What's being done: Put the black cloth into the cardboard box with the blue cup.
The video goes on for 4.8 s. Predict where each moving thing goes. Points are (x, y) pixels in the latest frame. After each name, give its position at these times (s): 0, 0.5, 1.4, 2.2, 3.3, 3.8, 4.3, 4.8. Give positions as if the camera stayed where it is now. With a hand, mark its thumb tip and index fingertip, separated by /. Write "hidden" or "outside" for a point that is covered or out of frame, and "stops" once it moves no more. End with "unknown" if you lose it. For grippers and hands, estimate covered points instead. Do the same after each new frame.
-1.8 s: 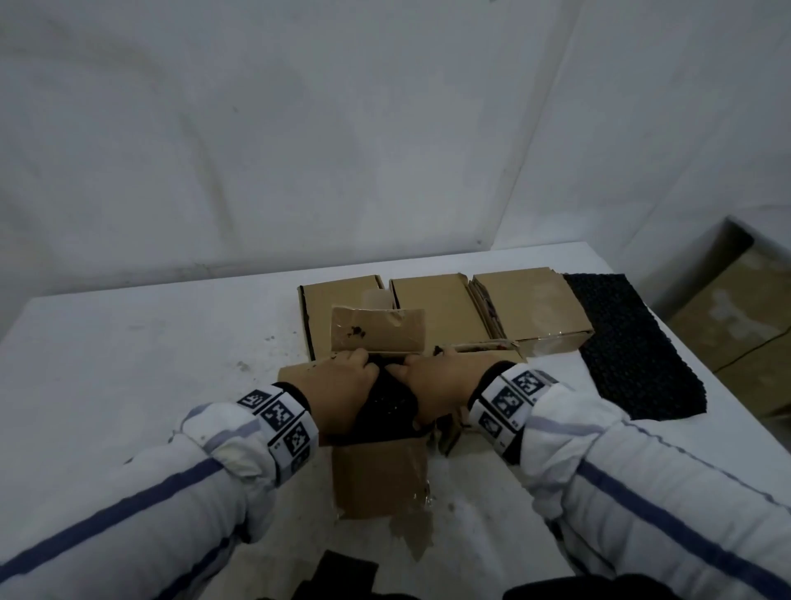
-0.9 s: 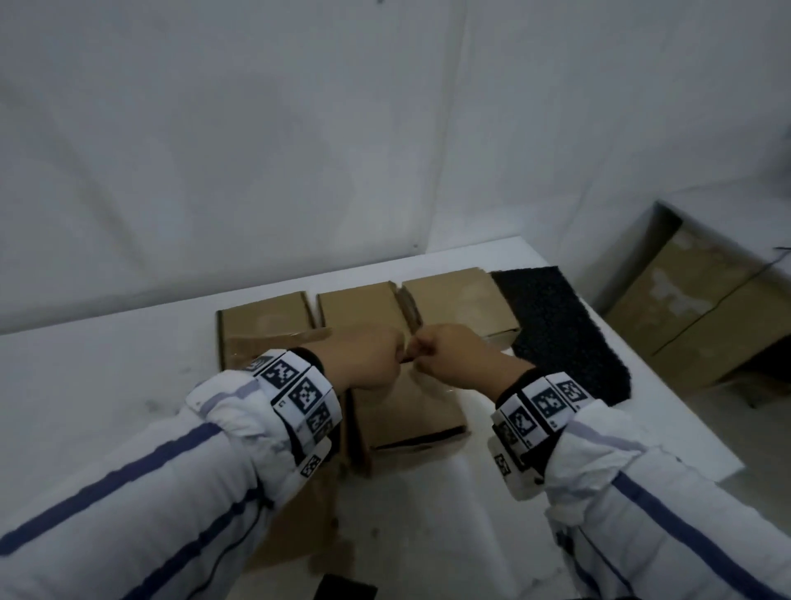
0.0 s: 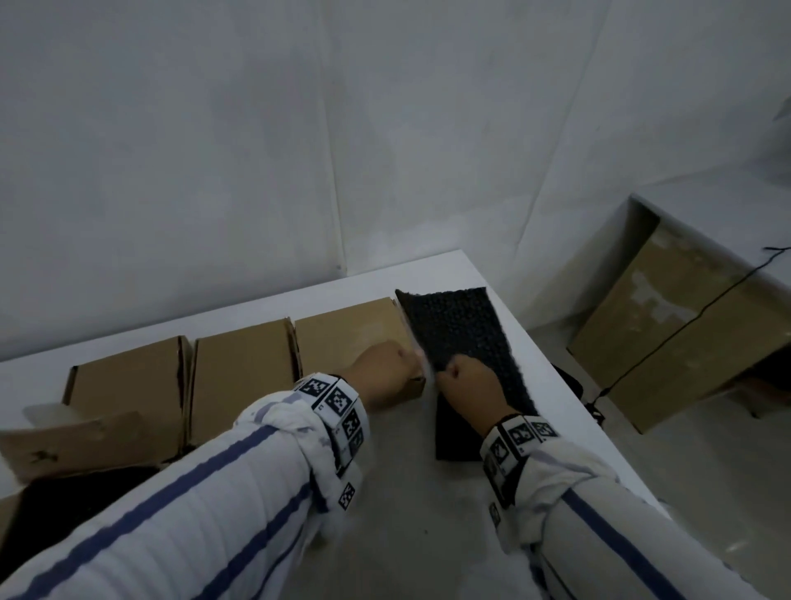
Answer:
black textured cloth: (470, 359) (379, 385) outside outside outside outside outside outside
left hand: (423, 361)/(413, 382) (356, 312)/(372, 323) outside/(26, 310) outside (52, 534)/(80, 503) (63, 549)/(89, 486) (53, 546)/(77, 499) (51, 580)/(81, 509)
right hand: (441, 376)/(452, 384) (424, 324)/(436, 339) outside/(14, 417) (134, 485)/(128, 476) (94, 515)/(122, 488) (93, 535)/(109, 494) (127, 542)/(127, 494) (64, 578)/(61, 479)

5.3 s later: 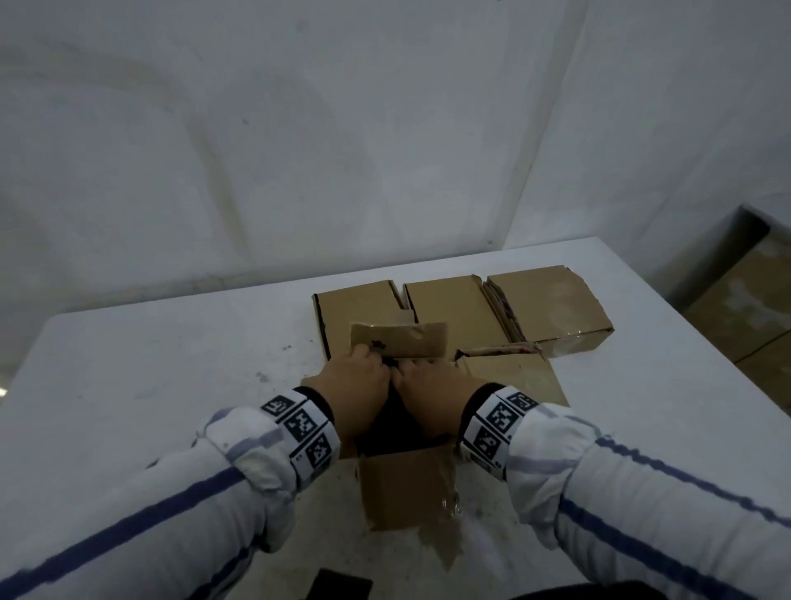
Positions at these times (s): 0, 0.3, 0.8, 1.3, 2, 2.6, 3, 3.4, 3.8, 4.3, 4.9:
black textured cloth: (394, 414) (401, 404) (405, 410) (383, 415) (424, 405) (424, 405) (424, 405) hidden hidden hidden hidden
left hand: (379, 388)/(379, 371) (377, 388)/(376, 371) (379, 395)/(376, 374) (332, 373)/(325, 375) (392, 362)/(392, 353) (370, 378)/(352, 346) (375, 380)/(353, 352) (369, 371)/(346, 347) (369, 373)/(342, 349) (366, 373)/(367, 338) (376, 404)/(377, 371)
right hand: (404, 403)/(392, 375) (424, 420)/(398, 375) (423, 419)/(411, 377) (405, 432)/(390, 383) (453, 365)/(442, 354) (440, 383)/(446, 373) (443, 347)/(435, 334) (424, 399)/(404, 392) (444, 448)/(396, 407) (431, 406)/(438, 402) (411, 389)/(410, 365)

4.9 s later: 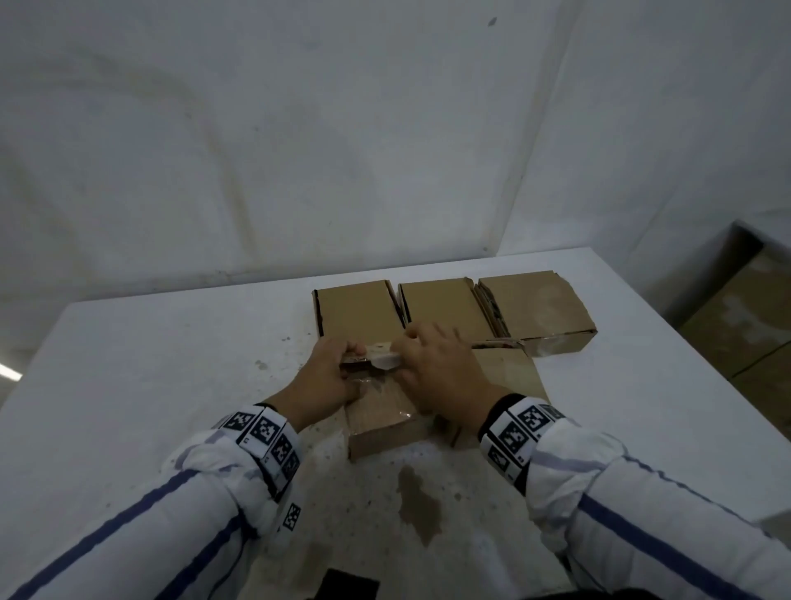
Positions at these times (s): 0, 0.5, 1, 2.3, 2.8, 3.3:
left hand: (364, 387)/(365, 356) (368, 368)/(369, 365) (369, 376)/(369, 369) stops
right hand: (396, 373)/(396, 351) (392, 385)/(389, 384) (383, 384)/(404, 385) (391, 395)/(400, 373) (388, 383)/(400, 371) (395, 380)/(400, 370)

